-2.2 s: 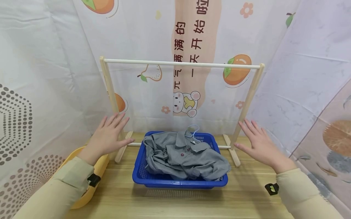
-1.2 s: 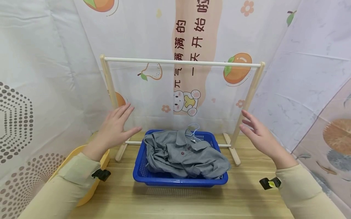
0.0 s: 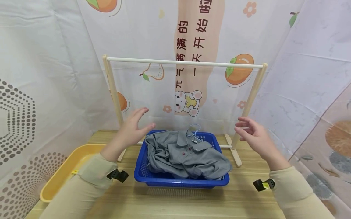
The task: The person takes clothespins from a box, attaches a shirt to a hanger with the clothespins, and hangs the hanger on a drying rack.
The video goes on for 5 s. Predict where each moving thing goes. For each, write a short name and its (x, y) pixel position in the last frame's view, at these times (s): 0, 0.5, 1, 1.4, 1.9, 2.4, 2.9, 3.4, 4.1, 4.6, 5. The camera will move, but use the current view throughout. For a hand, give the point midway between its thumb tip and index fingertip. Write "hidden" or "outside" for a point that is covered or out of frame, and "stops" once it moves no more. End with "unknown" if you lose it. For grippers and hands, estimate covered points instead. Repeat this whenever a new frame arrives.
left hand: (150, 117) (155, 120) (158, 125) (158, 127) (158, 129) (157, 133) (157, 136) (158, 138) (159, 142) stops
right hand: (237, 124) (234, 128) (230, 133) (228, 137) (226, 141) (224, 145) (222, 150) (221, 155) (223, 160) stops

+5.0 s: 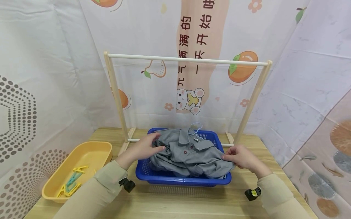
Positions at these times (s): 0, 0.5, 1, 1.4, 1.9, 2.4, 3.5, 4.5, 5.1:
grey shirt on a light blue hanger: (188, 154) (188, 154) (189, 155) (189, 154) (189, 153) (189, 151) (192, 146) (192, 143) (192, 142)
left hand: (161, 142) (161, 142) (162, 142) (162, 142) (162, 142) (160, 139) (154, 130) (149, 126) (143, 123)
right hand: (225, 161) (225, 161) (224, 160) (224, 159) (225, 156) (224, 149) (233, 136) (237, 132) (238, 130)

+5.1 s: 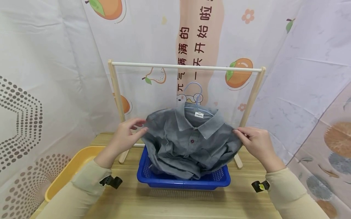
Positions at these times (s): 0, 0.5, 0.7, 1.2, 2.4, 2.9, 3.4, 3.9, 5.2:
left hand: (144, 126) (140, 125) (137, 124) (129, 123) (115, 127) (112, 130) (108, 133) (105, 137) (101, 150)

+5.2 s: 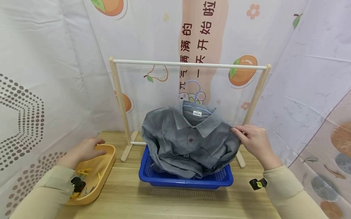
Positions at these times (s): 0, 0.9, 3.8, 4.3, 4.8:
left hand: (103, 148) (97, 157) unknown

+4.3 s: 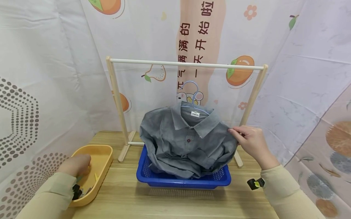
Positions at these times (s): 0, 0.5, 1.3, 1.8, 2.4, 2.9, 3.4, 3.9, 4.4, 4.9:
yellow clothespin: hidden hidden hidden (93, 149) (98, 143) (101, 138) (106, 133) (114, 128) (122, 122) (126, 116)
left hand: (82, 170) (83, 169) (87, 161) (92, 154) (97, 147) (100, 140) (103, 135) (110, 129) (117, 124) (121, 117)

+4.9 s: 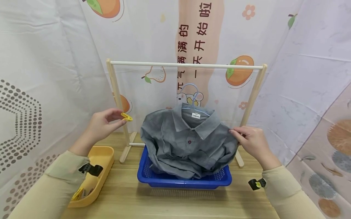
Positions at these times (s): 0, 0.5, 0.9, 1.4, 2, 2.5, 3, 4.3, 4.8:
yellow clothespin: (127, 117) (133, 113) (135, 109) (139, 107) (143, 107) (145, 107) (147, 107) (151, 110) (152, 111)
left hand: (122, 118) (127, 114) (130, 110) (133, 107) (137, 107) (139, 106) (142, 106) (146, 109) (147, 110)

